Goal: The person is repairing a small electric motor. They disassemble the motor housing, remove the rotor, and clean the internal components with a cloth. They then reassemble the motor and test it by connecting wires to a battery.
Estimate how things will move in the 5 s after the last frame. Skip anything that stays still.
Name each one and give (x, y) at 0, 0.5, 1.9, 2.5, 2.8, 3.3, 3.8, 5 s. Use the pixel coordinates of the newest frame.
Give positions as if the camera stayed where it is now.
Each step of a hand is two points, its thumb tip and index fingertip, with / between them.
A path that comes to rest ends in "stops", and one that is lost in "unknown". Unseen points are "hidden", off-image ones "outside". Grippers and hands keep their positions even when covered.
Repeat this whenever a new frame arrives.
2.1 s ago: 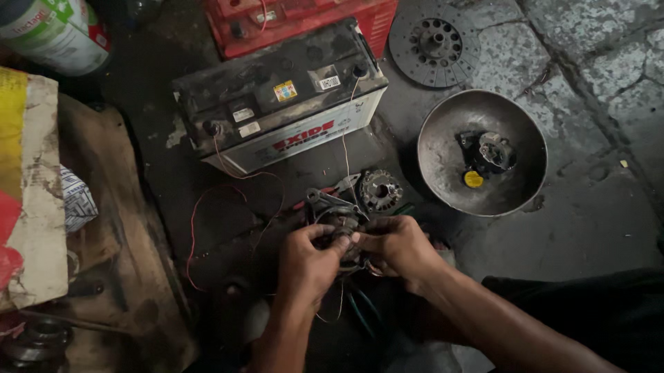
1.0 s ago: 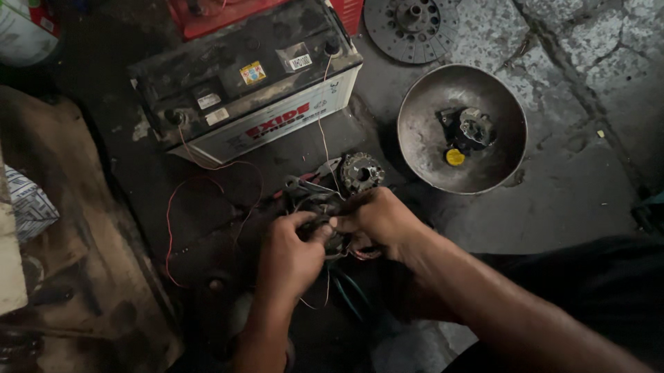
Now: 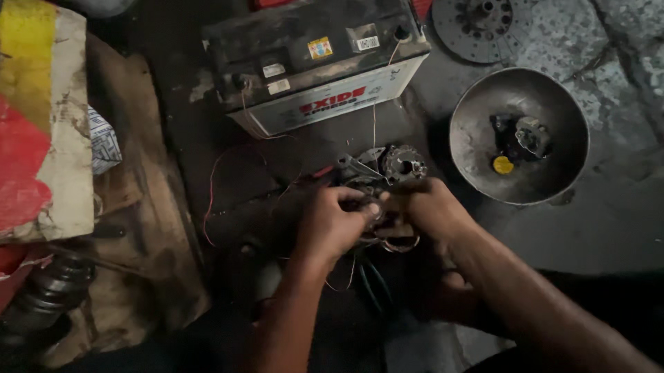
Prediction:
left hand: (379, 207)/(368, 199) (367, 205)/(364, 191) (366, 212)/(356, 206) (368, 211)/(351, 220) (377, 211)/(357, 192) (372, 215)/(361, 197) (372, 206)/(358, 196) (370, 208)/(359, 204)
right hand: (383, 197)/(380, 201) (387, 210)/(381, 209) (373, 206)/(377, 207) (382, 197)/(372, 199) (390, 220)/(376, 212) (381, 217)/(375, 209) (371, 210)/(365, 212) (376, 205)/(370, 199)

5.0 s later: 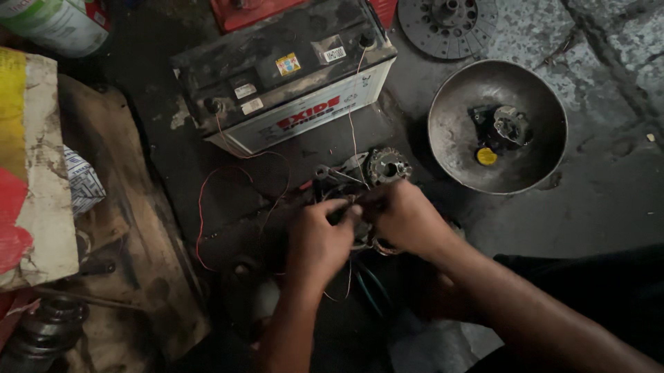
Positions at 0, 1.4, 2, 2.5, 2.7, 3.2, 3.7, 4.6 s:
left hand: (357, 214)/(347, 211) (359, 208)/(360, 212) (354, 212)/(328, 217) (354, 210)/(342, 209) (355, 208)/(340, 206) (352, 211)/(338, 228) (349, 216)/(346, 207) (346, 216)/(343, 224)
right hand: (363, 211)/(356, 205) (371, 204)/(361, 200) (363, 228)/(353, 213) (364, 212)/(355, 209) (364, 212)/(358, 214) (364, 195)/(362, 207) (356, 221)/(349, 210) (377, 213)/(355, 208)

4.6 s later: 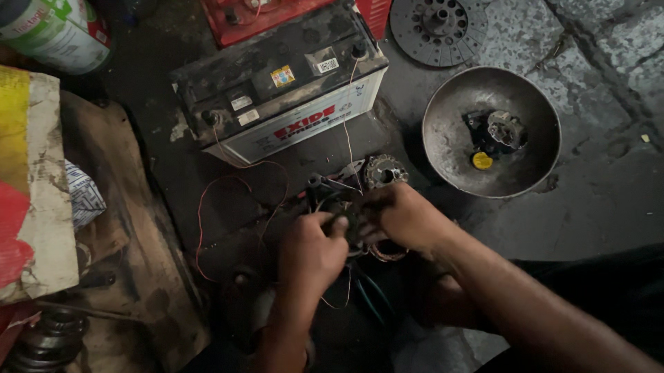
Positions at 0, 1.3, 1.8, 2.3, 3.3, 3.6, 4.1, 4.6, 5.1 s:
black cylindrical bearing cap: (350, 221) (354, 227) (354, 224) (356, 226) (349, 223) (347, 221) (350, 221) (352, 221) (364, 208)
left hand: (343, 223)/(341, 231) (357, 226)/(357, 229) (354, 225)/(346, 206) (353, 225)/(344, 210) (350, 219)/(341, 216) (348, 217)/(341, 208) (347, 211)/(346, 215) (348, 212)/(342, 210) (321, 196)/(315, 197)
right hand: (374, 219)/(352, 215) (366, 219)/(357, 217) (365, 230)/(353, 218) (358, 228)/(357, 218) (356, 213)/(349, 215) (355, 215)/(350, 214) (353, 220)/(351, 212) (355, 215)/(353, 215) (367, 199)/(362, 200)

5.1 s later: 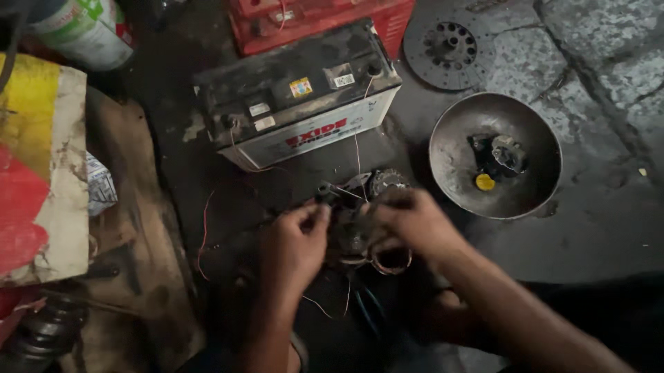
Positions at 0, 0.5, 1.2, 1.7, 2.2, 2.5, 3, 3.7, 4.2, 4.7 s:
black cylindrical bearing cap: (369, 219) (399, 194) (371, 189) (311, 195) (322, 201) (370, 220) (431, 224) hidden hidden hidden
vented metal motor end housing: (389, 185) (389, 185) (389, 185) (389, 185) (389, 185) (389, 185) (389, 185) (389, 189) (395, 179) (427, 206)
left hand: (329, 204)/(323, 205) (329, 192)/(332, 188) (384, 212)/(358, 169) (325, 210)/(303, 183) (333, 219)/(316, 183) (383, 244)/(353, 196) (343, 213)/(319, 188) (328, 212)/(325, 197) (316, 204)/(310, 194) (283, 158)/(393, 123)
right hand: (373, 210)/(368, 211) (401, 191)/(390, 195) (397, 169)/(369, 192) (393, 162)/(373, 191) (383, 194)/(371, 193) (371, 188)/(358, 208) (440, 189)/(429, 195) (378, 211)/(391, 216) (394, 156)/(405, 169) (445, 89)/(433, 113)

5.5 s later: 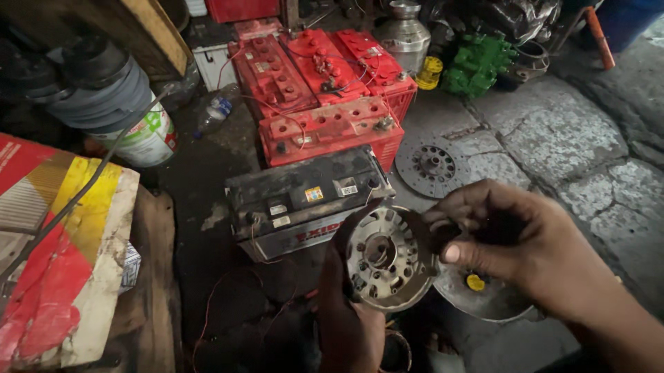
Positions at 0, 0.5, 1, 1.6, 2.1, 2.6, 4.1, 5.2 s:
black cylindrical bearing cap: (444, 236) (408, 256) (396, 263) (415, 253) (438, 231) (445, 252) (398, 263) hidden
vented metal motor end housing: (386, 257) (399, 267) (395, 278) (400, 275) (401, 277) (405, 278) (404, 270) (415, 277)
left hand: (327, 250)/(366, 216) (339, 253)/(383, 216) (345, 255)/(380, 216) (338, 253)/(378, 211) (336, 255)/(375, 214) (337, 256)/(375, 217) (348, 263)/(369, 220) (361, 265)/(372, 223)
right hand: (450, 254)/(446, 213) (409, 298)/(412, 272) (423, 294)/(409, 240) (428, 280)/(414, 232) (469, 243)/(432, 213) (482, 245)/(458, 219) (402, 288)/(395, 248) (407, 285)/(394, 246)

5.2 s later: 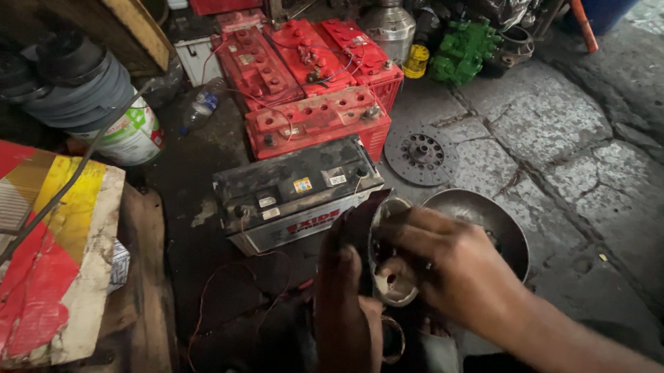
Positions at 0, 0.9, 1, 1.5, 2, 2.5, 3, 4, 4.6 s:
black cylindrical bearing cap: hidden hidden (366, 242) (368, 237) (375, 244) (373, 246) (367, 252) (369, 262) (385, 274)
vented metal motor end housing: (388, 251) (374, 251) (370, 245) (375, 244) (381, 245) (380, 250) (376, 252) (372, 262) (394, 277)
left hand: (347, 250)/(358, 209) (326, 256)/(352, 210) (309, 256)/(339, 208) (307, 250)/(332, 216) (360, 254)/(322, 202) (366, 254)/(334, 206) (354, 265)/(330, 224) (343, 255)/(335, 218) (369, 267)/(364, 221)
right hand: (393, 267)/(380, 231) (392, 272)/(373, 233) (394, 247)/(389, 209) (385, 260)/(379, 221) (402, 253)/(393, 203) (403, 254)/(395, 202) (397, 245)/(392, 235) (410, 288)/(406, 278) (419, 303)/(404, 294)

